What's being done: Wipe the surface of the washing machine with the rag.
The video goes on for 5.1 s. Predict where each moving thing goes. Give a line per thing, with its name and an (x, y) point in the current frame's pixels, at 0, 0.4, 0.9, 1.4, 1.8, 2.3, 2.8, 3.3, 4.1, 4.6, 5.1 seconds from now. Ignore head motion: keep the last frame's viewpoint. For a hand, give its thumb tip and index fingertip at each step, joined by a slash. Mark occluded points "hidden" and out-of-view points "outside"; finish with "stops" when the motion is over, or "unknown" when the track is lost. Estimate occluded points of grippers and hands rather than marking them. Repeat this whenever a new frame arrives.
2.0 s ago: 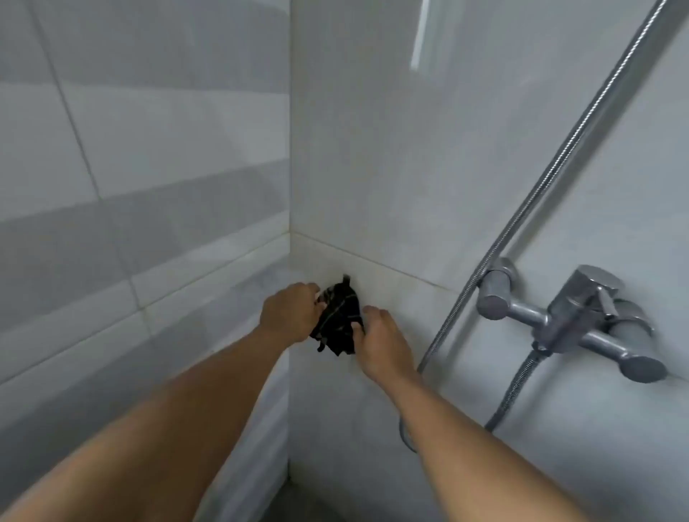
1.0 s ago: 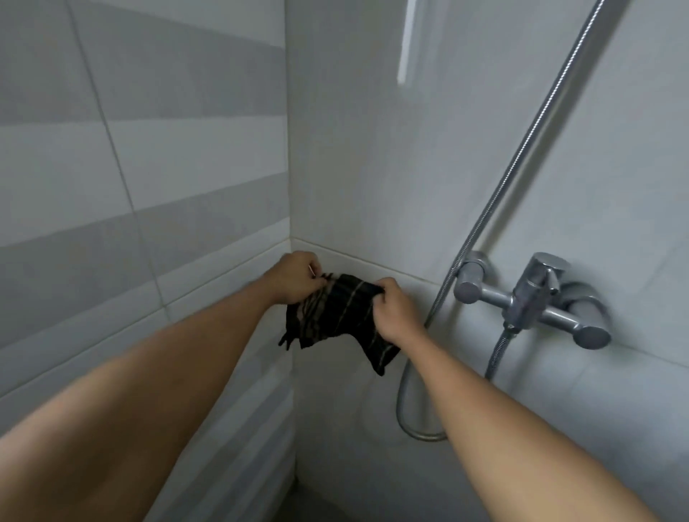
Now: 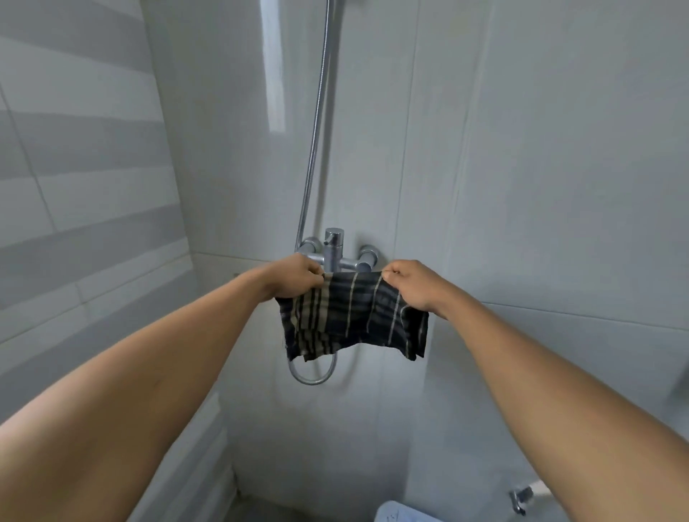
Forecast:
dark plaid rag: (353, 311) (374, 311) (385, 314) (373, 300) (383, 291) (423, 307) (428, 408) (435, 475) outside outside (403, 511)
left hand: (317, 282)/(317, 290) (328, 272)/(339, 276) (357, 268)/(362, 278) (366, 270)/(372, 249) (375, 259)/(376, 232) (408, 300)/(407, 288) (408, 383)/(407, 372) (423, 450)/(421, 430) (406, 521)/(402, 499) outside/(376, 519) outside/(379, 508)
right hand: (386, 273)/(381, 284) (372, 287)/(372, 293) (369, 277)/(356, 271) (381, 269)/(383, 247) (387, 283)/(389, 275) (409, 308)/(411, 291) (417, 391)/(413, 387) (432, 437)/(419, 447) outside/(434, 520) outside outside/(409, 498)

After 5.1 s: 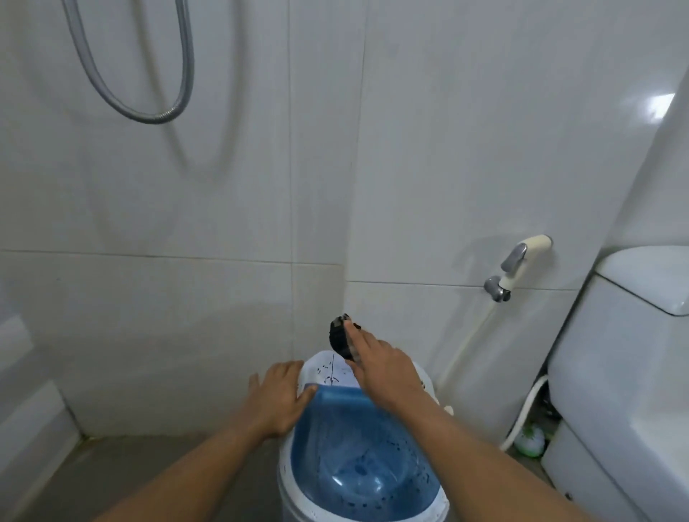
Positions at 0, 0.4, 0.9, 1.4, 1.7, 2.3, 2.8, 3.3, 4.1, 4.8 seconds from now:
dark plaid rag: (341, 337) (330, 369) (328, 368) (333, 364) (330, 356) (337, 360) (341, 358) (349, 357) (349, 355) (361, 362)
left hand: (318, 379)/(303, 357) (324, 399)/(298, 365) (331, 398)/(293, 358) (326, 412)/(294, 355) (326, 413)/(300, 356) (326, 414)/(302, 357) (325, 415)/(297, 355) (325, 414)/(299, 353) (324, 415)/(293, 358) (327, 411)/(313, 343)
right hand: (348, 358)/(350, 316) (332, 387)/(325, 350) (319, 387)/(315, 360) (324, 381)/(312, 362) (331, 363)/(323, 345) (324, 382)/(313, 363) (341, 342)/(332, 333) (323, 375)/(314, 357) (313, 375)/(302, 365) (367, 337)/(362, 325)

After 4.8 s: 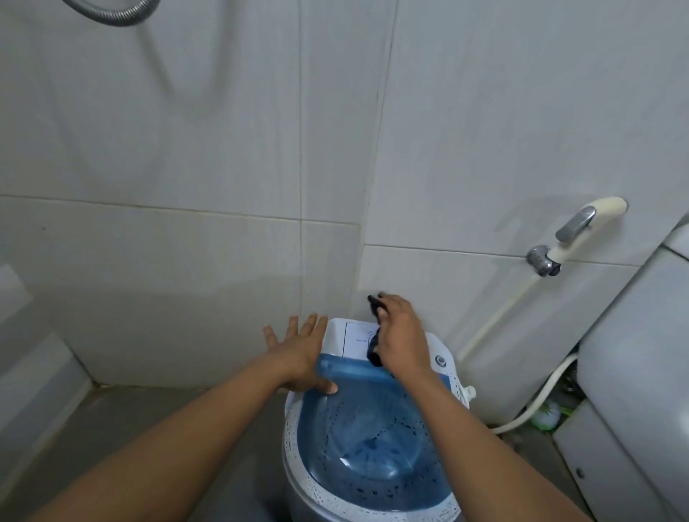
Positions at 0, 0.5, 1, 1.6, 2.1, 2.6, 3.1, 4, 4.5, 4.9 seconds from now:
dark plaid rag: (377, 336) (404, 349) (409, 343) (410, 361) (419, 353) (429, 366) (416, 356) (437, 434) (434, 432) (436, 458)
left hand: (337, 386)/(324, 312) (362, 381)/(345, 312) (366, 386)/(348, 316) (367, 385)/(347, 313) (384, 384)/(358, 319) (389, 384)/(359, 324) (389, 388)/(359, 324) (382, 407)/(356, 324) outside/(347, 392) outside/(345, 383)
right hand: (385, 308)/(379, 294) (397, 327)/(390, 318) (368, 352)/(358, 339) (400, 351)/(390, 335) (391, 341)/(393, 321) (431, 353)/(425, 336) (411, 345)/(406, 323) (437, 416)/(439, 388) (439, 416)/(438, 387) (433, 446)/(438, 411)

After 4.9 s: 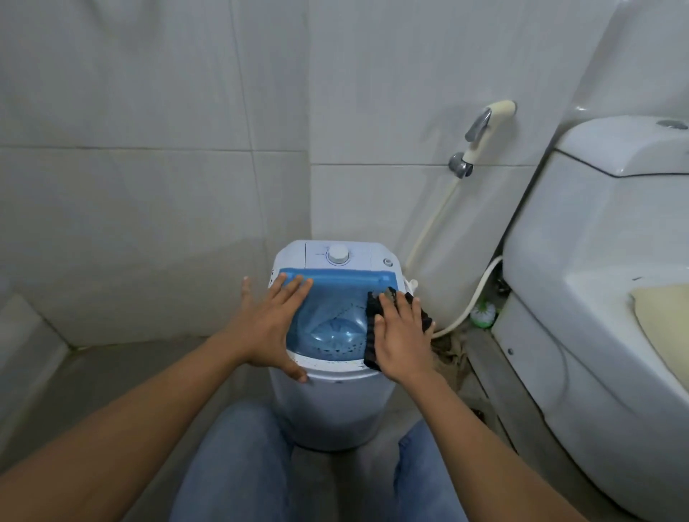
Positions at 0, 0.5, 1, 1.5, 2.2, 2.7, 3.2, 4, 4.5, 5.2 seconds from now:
dark plaid rag: (384, 323) (374, 337) (364, 339) (352, 337) (322, 336) (311, 329) (298, 327) (295, 306) (293, 287) (302, 340)
left hand: (310, 379)/(306, 275) (312, 368)/(275, 276) (305, 367)/(268, 278) (300, 265)/(299, 242) (293, 259)/(286, 237) (291, 251)/(284, 235) (302, 255)/(291, 251) (264, 368)/(252, 304) (267, 363)/(255, 301) (243, 393)/(251, 301)
right hand: (381, 312)/(384, 291) (361, 330)/(361, 303) (336, 345)/(329, 317) (313, 351)/(304, 323) (276, 352)/(264, 323) (255, 331)/(252, 311) (264, 336)/(266, 300) (269, 301)/(265, 280) (273, 278)/(268, 266) (283, 367)/(263, 348)

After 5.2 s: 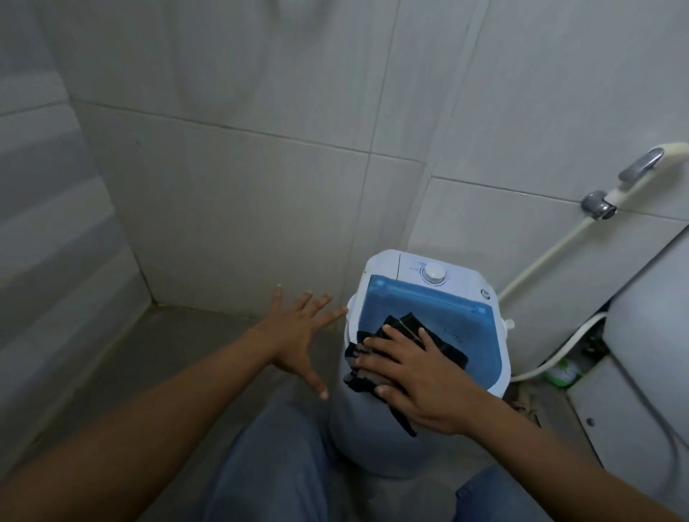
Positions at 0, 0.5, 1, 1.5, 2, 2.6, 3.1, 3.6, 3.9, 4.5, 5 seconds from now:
dark plaid rag: (401, 357) (382, 340) (381, 299) (403, 326) (394, 342) (392, 280) (402, 298) (403, 351) (392, 318) (419, 302) (482, 318)
left hand: (326, 395)/(343, 302) (324, 392)/(325, 295) (337, 389)/(336, 292) (346, 391)/(351, 297) (342, 393)/(348, 301) (341, 393)/(349, 300) (337, 393)/(349, 300) (318, 384)/(324, 292) (328, 383)/(330, 291) (345, 388)/(355, 296) (348, 391)/(356, 296)
right hand: (378, 381)/(357, 355) (334, 345)/(341, 328) (355, 281)/(358, 282) (401, 305)/(389, 292) (357, 339)/(348, 315) (368, 275)/(368, 267) (401, 271)/(392, 268) (359, 362)/(347, 338) (355, 304)/(350, 289) (395, 285)/(392, 285) (491, 285)/(477, 278)

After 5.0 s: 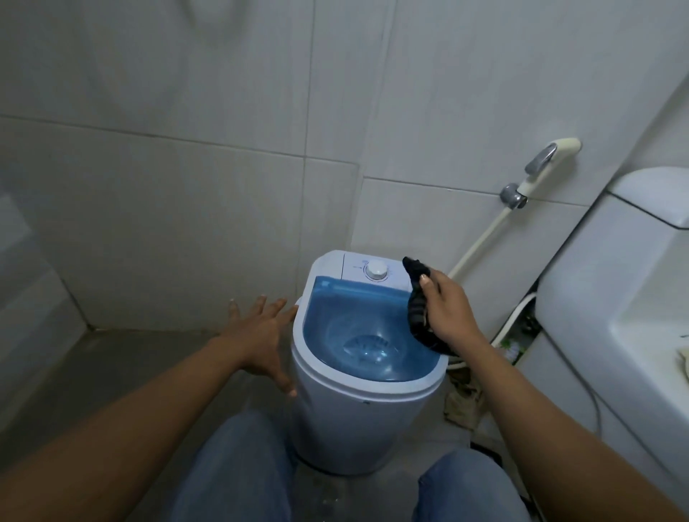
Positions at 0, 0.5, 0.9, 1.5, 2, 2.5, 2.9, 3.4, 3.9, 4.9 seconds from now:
dark plaid rag: (419, 308) (367, 326) (408, 315) (343, 279) (347, 273) (394, 314) (399, 298) (407, 287) (408, 330) (393, 354)
left hand: (294, 395)/(300, 299) (295, 396)/(301, 299) (297, 394)/(301, 300) (295, 391)/(300, 300) (298, 391)/(300, 297) (300, 389)/(300, 297) (300, 389)/(300, 297) (304, 393)/(300, 298) (310, 382)/(303, 298) (313, 378)/(303, 298)
right hand: (424, 276)/(412, 271) (339, 325)/(340, 301) (409, 310)/(408, 294) (316, 270)/(319, 266) (325, 271)/(330, 255) (360, 291)/(364, 286) (392, 273)/(401, 263) (410, 265)/(414, 257) (407, 300)/(413, 289) (363, 329)/(360, 314)

